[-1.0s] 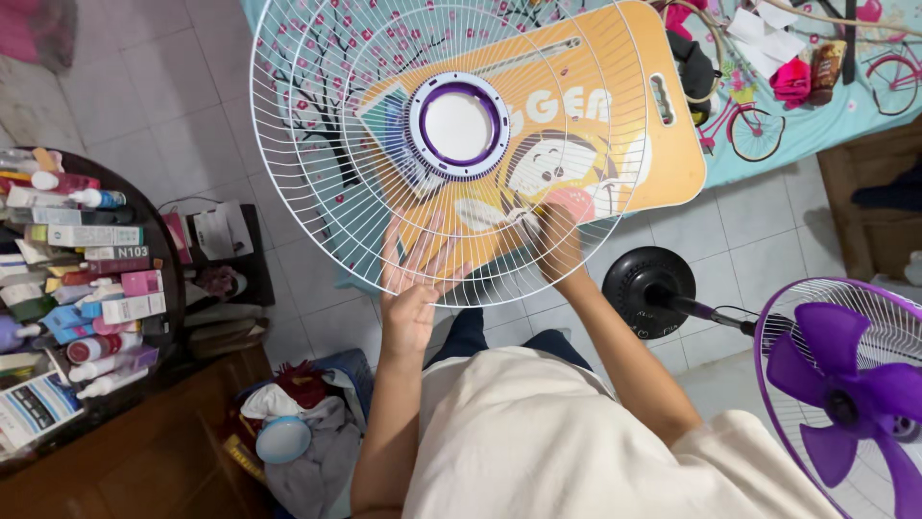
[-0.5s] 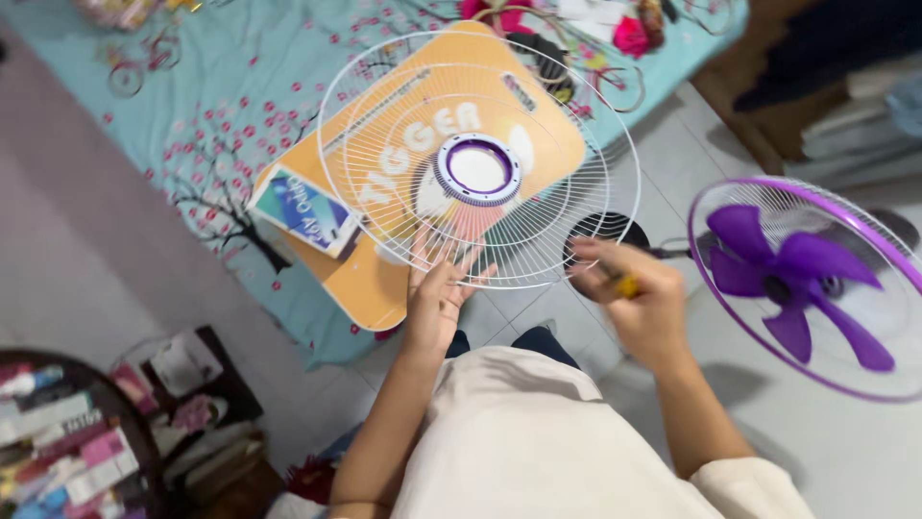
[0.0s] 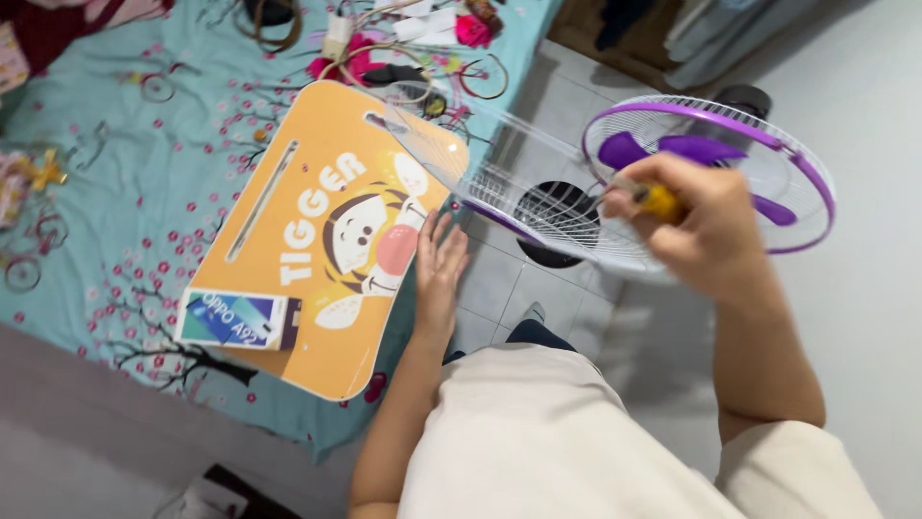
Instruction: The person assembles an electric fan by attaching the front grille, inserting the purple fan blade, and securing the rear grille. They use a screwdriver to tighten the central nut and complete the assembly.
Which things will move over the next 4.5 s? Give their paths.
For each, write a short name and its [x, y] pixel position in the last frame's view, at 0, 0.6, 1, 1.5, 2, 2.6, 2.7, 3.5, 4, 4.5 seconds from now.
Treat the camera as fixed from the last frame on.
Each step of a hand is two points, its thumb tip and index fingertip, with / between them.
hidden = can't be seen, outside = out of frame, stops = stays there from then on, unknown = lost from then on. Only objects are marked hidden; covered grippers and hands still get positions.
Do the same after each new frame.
white wire front fan grille: [526, 199] [641, 248] [670, 216] [630, 236] [689, 204] [672, 209] [671, 220] [738, 223] [739, 220] [682, 222]
yellow-handled screwdriver: [648, 198] [805, 242] [865, 199] [826, 263] [779, 249] [761, 233] [772, 238] [767, 261] [765, 262] [758, 246]
left hand: [456, 241]/[433, 215] [526, 226]/[523, 237] [532, 208]/[542, 220] [536, 207]/[571, 207] [551, 142]/[556, 146] [565, 152]/[555, 143] [564, 156]/[567, 152] [600, 166]/[604, 165] [608, 172]/[607, 171] [555, 165]/[568, 173]
right hand: [617, 202]/[617, 191] [759, 246]/[752, 238] [826, 199]/[820, 189] [779, 276]/[797, 247] [756, 246]/[771, 223] [751, 236]/[760, 208] [757, 243]/[771, 217] [747, 261]/[765, 251] [747, 264]/[766, 249] [759, 248]/[771, 226]

